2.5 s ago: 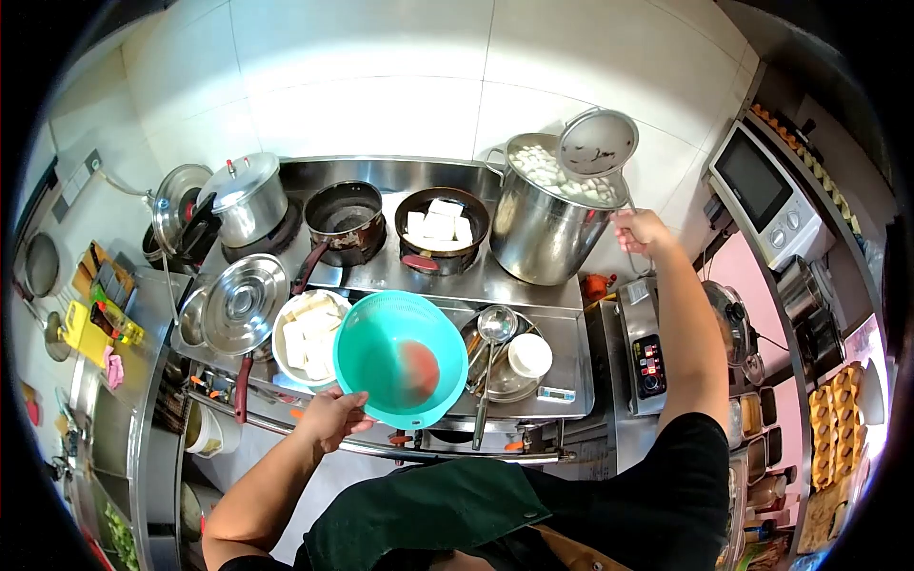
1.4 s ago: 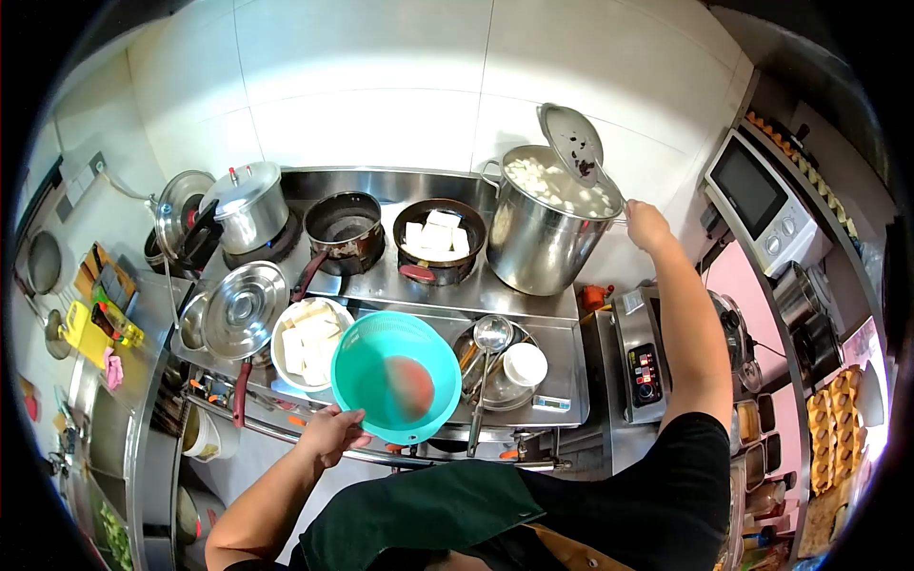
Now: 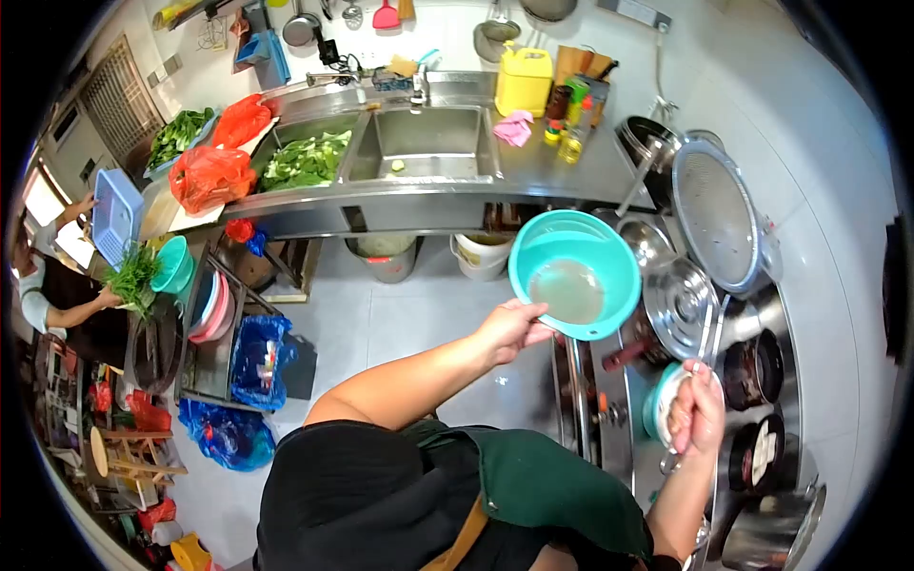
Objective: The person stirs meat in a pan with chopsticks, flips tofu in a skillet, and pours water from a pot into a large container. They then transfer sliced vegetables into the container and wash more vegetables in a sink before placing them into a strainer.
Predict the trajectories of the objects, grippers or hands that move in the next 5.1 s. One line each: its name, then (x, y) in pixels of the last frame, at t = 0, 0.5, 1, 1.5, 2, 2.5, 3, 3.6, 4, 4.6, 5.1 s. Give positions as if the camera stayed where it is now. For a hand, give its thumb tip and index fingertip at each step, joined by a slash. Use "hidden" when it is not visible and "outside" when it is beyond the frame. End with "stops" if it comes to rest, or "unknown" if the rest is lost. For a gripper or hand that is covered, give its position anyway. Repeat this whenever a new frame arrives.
teal plastic colander bowl: (574, 274) (390, 131) (405, 144) (411, 157) (417, 201) (450, 184) stops
wire-handled mesh skimmer: (715, 221) (493, 96) (470, 106) (444, 129) (427, 120) (450, 124) (416, 131) (402, 141) (408, 133) (417, 144) (413, 140)
left hand: (542, 305)/(549, 306) (383, 146)/(384, 150) (390, 161)/(392, 161) (415, 93)/(404, 84) (406, 183)/(398, 183) (429, 183)/(431, 185) (390, 163)/(388, 159) (254, 248)/(250, 242) (236, 223)/(232, 225) (419, 94)/(423, 87) (431, 80)/(423, 81)
right hand: (700, 374)/(689, 364) (495, 171)/(491, 173) (484, 145)/(484, 147) (459, 157)/(456, 161) (436, 143)/(432, 149) (452, 148)/(451, 152) (441, 152)/(436, 159) (439, 156)/(440, 156) (449, 148)/(446, 138) (458, 166)/(458, 154) (443, 162)/(443, 157)

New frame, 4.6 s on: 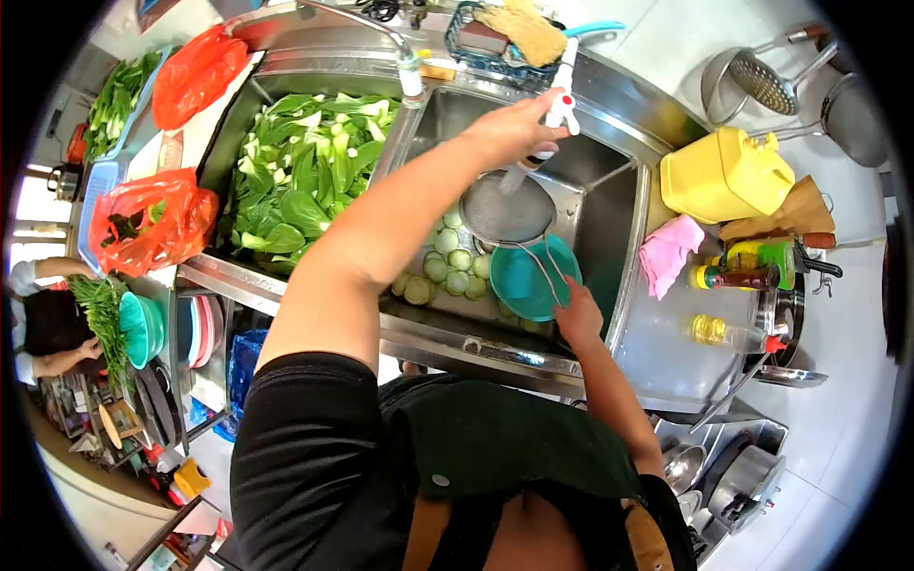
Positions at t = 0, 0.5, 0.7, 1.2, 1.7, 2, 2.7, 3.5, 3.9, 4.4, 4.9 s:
teal plastic colander bowl: (534, 277) (534, 277) (534, 277) (534, 277) (534, 277) (534, 277) (536, 278) (446, 222) (443, 210) (402, 168) (405, 178)
wire-handled mesh skimmer: (507, 208) (500, 201) (514, 206) (516, 218) (513, 204) (482, 225) (573, 199) (762, 42) (762, 32) (789, 26) hidden
left hand: (556, 151)/(569, 134) (596, 129)/(573, 112) (593, 99)/(572, 100) (518, 173)/(511, 159) (434, 198)/(445, 201) (464, 189)/(466, 189) (515, 222)/(515, 221) (402, 241)/(410, 196) (380, 243)/(383, 202) (364, 227)/(351, 203) (375, 244)/(365, 215)
right hand: (559, 309)/(570, 278) (540, 294)/(542, 267) (538, 288)/(538, 269) (597, 298)/(589, 265) (577, 321)/(568, 286) (566, 312)/(542, 296) (570, 342)/(572, 312) (706, 47)/(738, 61) (680, 65)/(698, 72) (705, 43)/(726, 54) (699, 40)/(728, 55)

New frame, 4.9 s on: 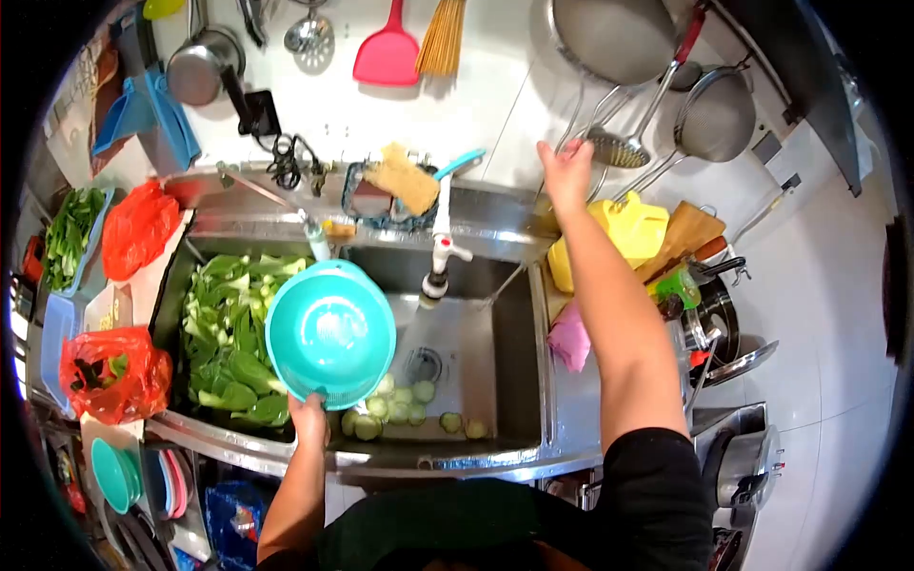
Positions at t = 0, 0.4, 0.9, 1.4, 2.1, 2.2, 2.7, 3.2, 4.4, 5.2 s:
teal plastic colander bowl: (331, 334) (315, 340) (314, 352) (311, 352) (312, 349) (312, 349) (313, 350) (320, 348) (296, 370) (249, 543)
wire-handled mesh skimmer: (611, 36) (550, 136) stops
left hand: (319, 395)/(305, 371) (312, 399)/(297, 379) (308, 406)/(295, 389) (310, 404)/(297, 384) (312, 400)/(298, 382) (313, 400)/(298, 381) (310, 398)/(299, 381) (313, 398)/(300, 376) (289, 424)/(277, 394) outside/(268, 564)
right hand: (543, 146)/(571, 146) (470, 338)/(471, 324) (411, 369)/(413, 367) (422, 379)/(421, 379) (410, 373)/(412, 370) (411, 372)/(411, 369) (416, 366)/(416, 366) (432, 358)/(428, 355) (456, 333)/(439, 340) (173, 563)/(171, 562)

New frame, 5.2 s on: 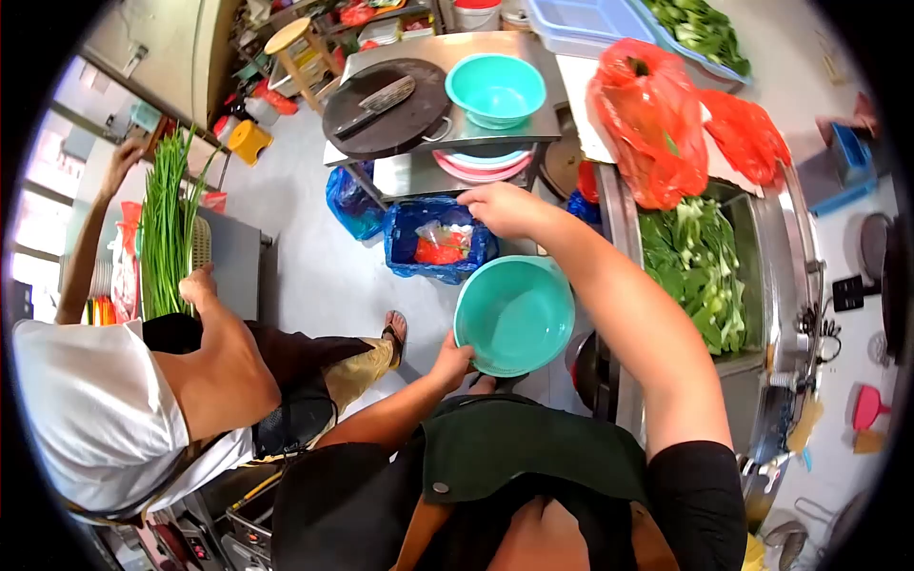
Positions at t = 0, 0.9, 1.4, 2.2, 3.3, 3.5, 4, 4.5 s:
teal plastic colander bowl: (514, 315) (705, 415) (704, 448) (694, 446) (692, 430) (691, 438) (691, 452) (705, 431)
yellow dishcloth: (804, 423) (804, 423) (804, 423) (804, 423) (708, 437) (684, 458) (720, 435) hidden
left hand: (476, 352)/(471, 325) (677, 410)/(690, 380) (692, 464)/(705, 449) (706, 436)/(694, 435) (710, 407)/(700, 410) (711, 411)/(701, 417) (713, 438)/(703, 435) (697, 443)/(696, 436)
right hand: (478, 212)/(467, 202) (767, 465)/(765, 463) (703, 448)/(705, 444) (777, 484)/(779, 482) (699, 458)/(703, 452) (685, 464)/(687, 459) (712, 445)/(709, 443) (687, 453)/(679, 439)

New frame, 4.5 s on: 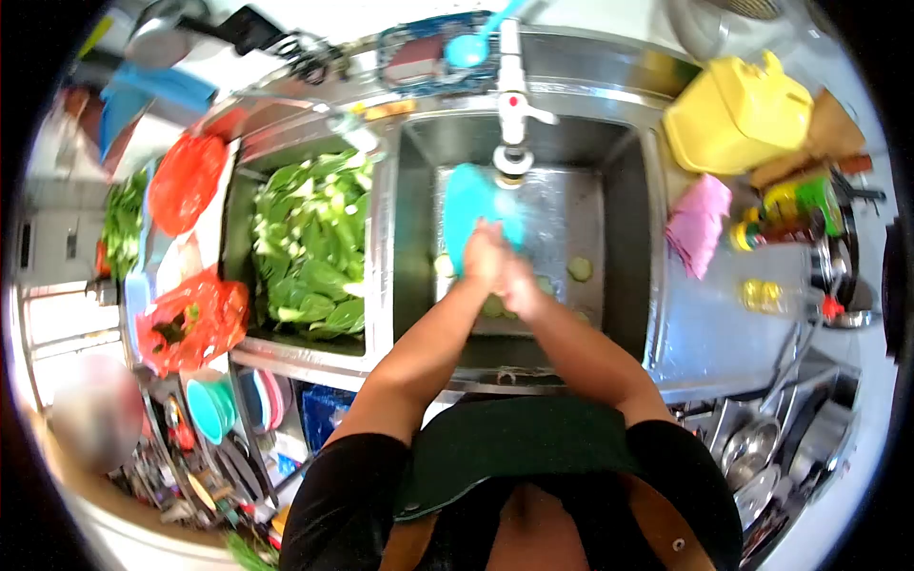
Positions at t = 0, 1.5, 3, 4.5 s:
teal plastic colander bowl: (480, 214) (484, 272) (309, 312) (298, 358)
handful of pale green gourd slices: hidden hidden (540, 314) (435, 326)
left hand: (494, 229)/(488, 227) (452, 247)/(441, 227) (298, 367)/(296, 362) (293, 410)/(288, 405)
right hand: (512, 240)/(494, 250) (491, 267)/(485, 262) (548, 280)/(548, 285) (420, 305)/(415, 321)

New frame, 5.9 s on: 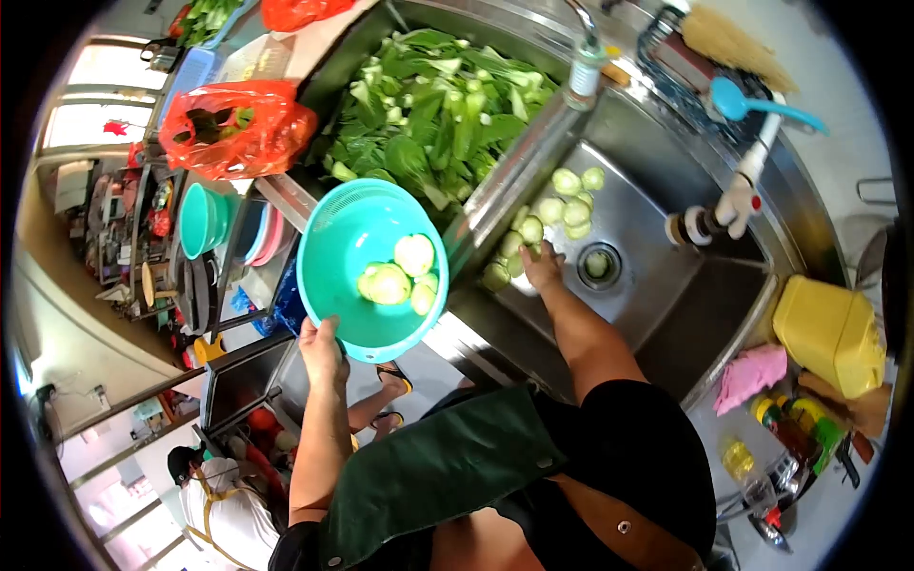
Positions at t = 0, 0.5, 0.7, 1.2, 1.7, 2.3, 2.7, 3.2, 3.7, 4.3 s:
teal plastic colander bowl: (373, 270) (372, 269) (356, 263) (369, 258) (373, 259) (376, 256) (371, 259) stops
handful of pale green gourd slices: (398, 278) (400, 277) (378, 267) (402, 260) (406, 264) (408, 263) (409, 265) hidden hidden hidden
handful of pale green gourd slices: (514, 254) (485, 286) (490, 277) (369, 269) (370, 245) (364, 248) (356, 279) hidden hidden hidden
handful of pale green gourd slices: (561, 214) (561, 214) (561, 214) (536, 230) (509, 246) (515, 248) (368, 250) (370, 257) (376, 253) (377, 255)
handful of pale green gourd slices: hidden hidden hidden hidden hidden (480, 288) (480, 288) (486, 297) (493, 306) (378, 269)
right hand: (521, 251)/(544, 244) (481, 276)/(474, 281) (498, 268)/(482, 262) (529, 198)/(531, 192) (517, 214)/(517, 216) (544, 225)/(512, 201) (509, 186)/(507, 173) (477, 292)/(481, 271) (503, 294)/(483, 280) (572, 240)/(580, 235)

